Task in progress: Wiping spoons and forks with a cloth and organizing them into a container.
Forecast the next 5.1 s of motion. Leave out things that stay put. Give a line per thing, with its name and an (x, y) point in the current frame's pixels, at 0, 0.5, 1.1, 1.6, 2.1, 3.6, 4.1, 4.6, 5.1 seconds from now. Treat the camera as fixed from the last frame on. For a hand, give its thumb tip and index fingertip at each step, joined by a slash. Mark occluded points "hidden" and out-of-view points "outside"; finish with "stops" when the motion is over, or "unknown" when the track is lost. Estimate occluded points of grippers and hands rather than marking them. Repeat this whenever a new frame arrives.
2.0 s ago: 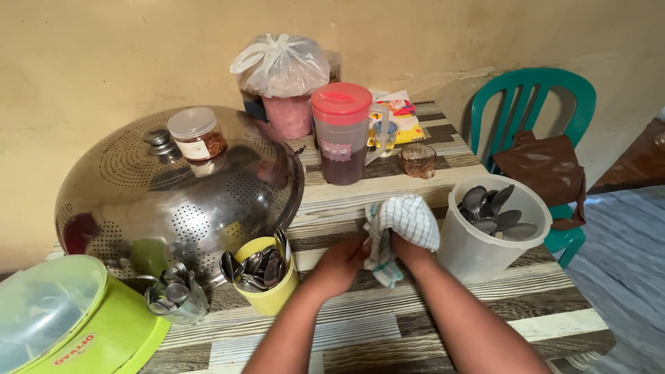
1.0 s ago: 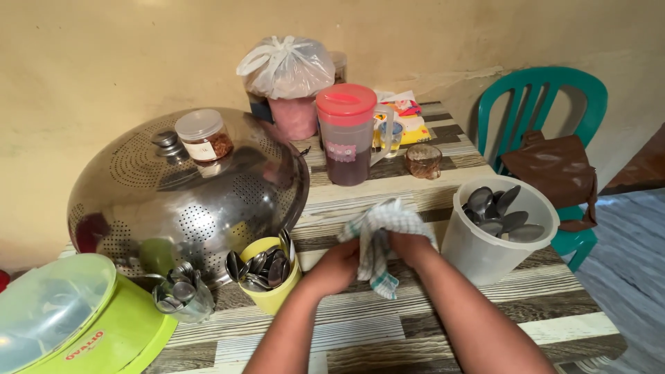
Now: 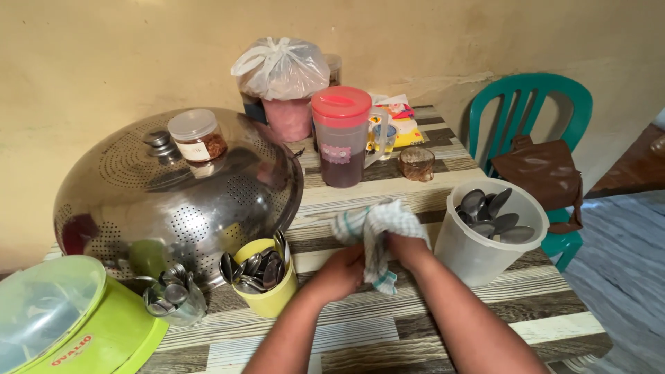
white checkered cloth with green stripes: (380, 233) (377, 238) (384, 237) (390, 224) (386, 225) (387, 234) (383, 227) (395, 220) (395, 224)
left hand: (365, 261)/(374, 266) (359, 258)/(373, 248) (357, 249)/(367, 239) (365, 253)/(367, 253) (357, 241)/(364, 244) (363, 254)/(368, 246) stops
right hand: (382, 225)/(374, 213) (386, 222)/(378, 210) (388, 217)/(385, 206) (394, 212)/(392, 201) (382, 215)/(379, 202) (384, 229)/(378, 211) (387, 228)/(379, 213) stops

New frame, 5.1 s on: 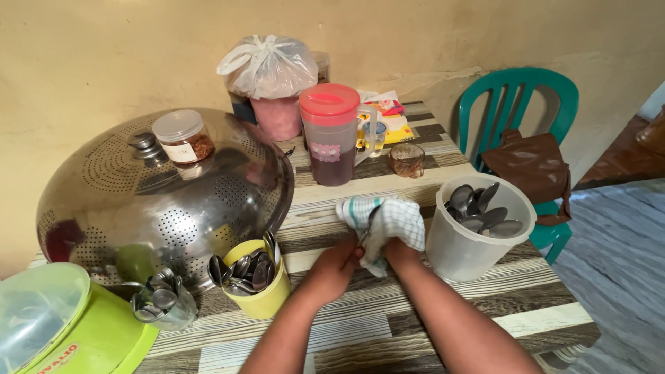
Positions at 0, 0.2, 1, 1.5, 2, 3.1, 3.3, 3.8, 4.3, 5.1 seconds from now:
white checkered cloth with green stripes: (387, 223) (369, 236) (384, 222) (389, 222) (390, 220) (376, 233) (379, 228) (386, 217) (376, 235) (387, 221)
metal spoon: hidden (368, 208) (369, 214) (369, 218) hidden (355, 235) (351, 248) (354, 256) (345, 218) (364, 257)
left hand: (356, 255)/(360, 247) (352, 254)/(357, 249) (359, 254)/(366, 251) (361, 250)/(367, 258) (364, 253)/(370, 262) (344, 248)/(354, 241) (333, 238)/(350, 246) (343, 264)/(347, 261) (341, 241)/(349, 241) (359, 259)/(361, 255)
right hand: (377, 223)/(369, 211) (378, 222)/(370, 209) (381, 228)/(370, 213) (383, 223)/(375, 210) (372, 230)/(364, 214) (359, 244)/(354, 220) (360, 237)/(356, 210) (370, 218)/(366, 201) (377, 222)/(369, 216) (396, 196)/(390, 189)

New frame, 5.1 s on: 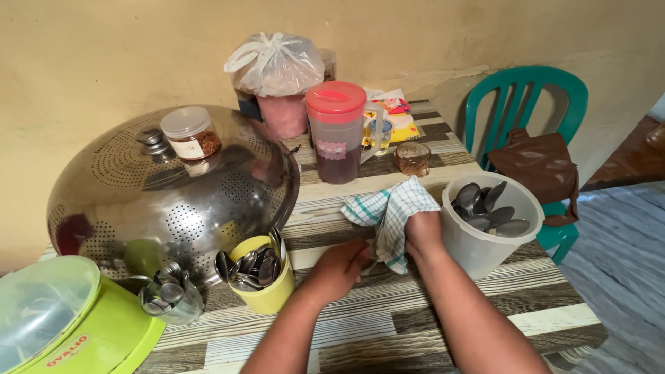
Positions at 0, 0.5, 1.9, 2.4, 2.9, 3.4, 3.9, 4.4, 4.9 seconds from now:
white checkered cloth with green stripes: (395, 215) (384, 222) (388, 222) (394, 213) (397, 220) (375, 248) (369, 249) (380, 232) (381, 230)
metal spoon: (371, 250) (370, 250) (363, 243) (360, 234) (348, 234) (358, 251) (350, 222) (370, 206) (374, 203)
left hand: (367, 253)/(369, 249) (364, 250)/(368, 240) (358, 246)/(358, 244) (348, 230)/(344, 241) (335, 237)/(337, 227) (338, 228)/(336, 224) (345, 230)/(340, 230) (353, 243)/(357, 240) (359, 241)/(362, 234)
right hand: (404, 191)/(398, 183) (387, 203)/(380, 198) (392, 201)/(386, 198) (412, 186)/(399, 180) (387, 208)/(383, 196) (360, 238)/(360, 236) (355, 235)/(352, 231) (378, 216)/(370, 207) (383, 221)/(374, 204)

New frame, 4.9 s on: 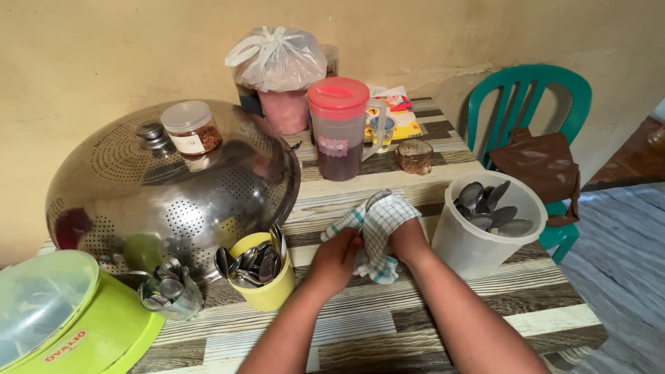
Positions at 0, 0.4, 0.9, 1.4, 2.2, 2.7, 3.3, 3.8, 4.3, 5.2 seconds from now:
white checkered cloth with green stripes: (380, 229) (387, 222) (389, 222) (392, 222) (389, 229) (387, 228) (385, 231) stops
metal spoon: (374, 202) (371, 209) (369, 228) (366, 231) (365, 232) (364, 232) (384, 199) stops

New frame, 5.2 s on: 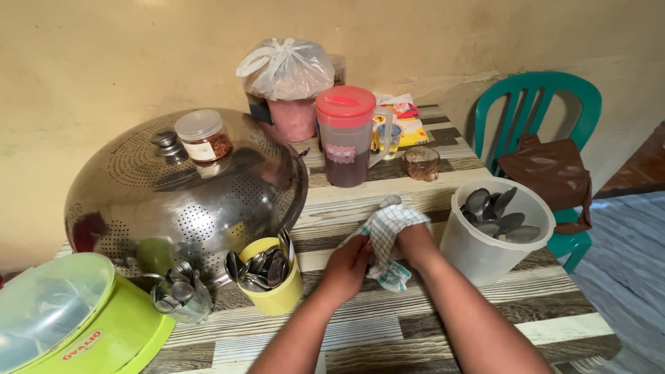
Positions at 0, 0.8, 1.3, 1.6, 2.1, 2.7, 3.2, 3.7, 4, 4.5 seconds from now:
white checkered cloth with green stripes: (388, 237) (386, 229) (378, 238) (379, 232) (380, 238) (379, 232) (389, 224) (395, 216) (406, 226) (387, 246)
metal spoon: (389, 203) (378, 204) (371, 205) (374, 208) (354, 238) (350, 234) (348, 251) (358, 252) (335, 252) (360, 237)
left hand: (368, 246)/(370, 241) (369, 246)/(372, 242) (359, 243)/(364, 244) (357, 239)/(354, 234) (346, 243)/(352, 224) (338, 251)/(351, 229) (343, 248)/(351, 230) (358, 256)/(360, 240) (341, 250)/(340, 237) (351, 251)/(355, 236)
right hand: (389, 220)/(381, 209) (387, 217)/(383, 207) (375, 230)/(368, 220) (372, 233)/(369, 219) (367, 243)/(361, 226) (371, 240)/(369, 220) (373, 239)/(373, 215) (385, 211)/(387, 195) (412, 202)/(403, 193) (370, 227)/(363, 230)

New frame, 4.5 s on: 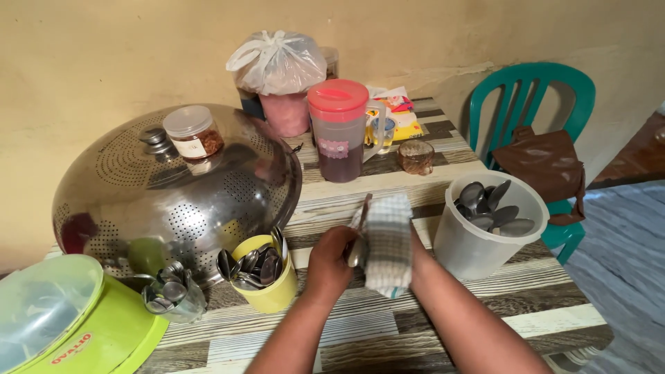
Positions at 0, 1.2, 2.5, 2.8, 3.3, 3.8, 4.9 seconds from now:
white checkered cloth with green stripes: (388, 243) (390, 225) (383, 222) (381, 225) (386, 229) (385, 228) (376, 224)
metal spoon: (361, 234) (368, 253) (370, 258) (369, 258) (375, 259) (374, 259) (378, 204)
left hand: (352, 248)/(356, 233) (368, 261)/(371, 247) (378, 269)/(373, 254) (379, 268)/(374, 250) (381, 269)/(378, 254) (381, 270)/(378, 256) (365, 251)/(369, 236)
right hand: (371, 224)/(364, 227) (389, 208)/(382, 204) (396, 207)/(385, 200) (397, 208)/(385, 203) (401, 210)/(392, 206) (407, 207)/(393, 204) (383, 221)/(375, 210)

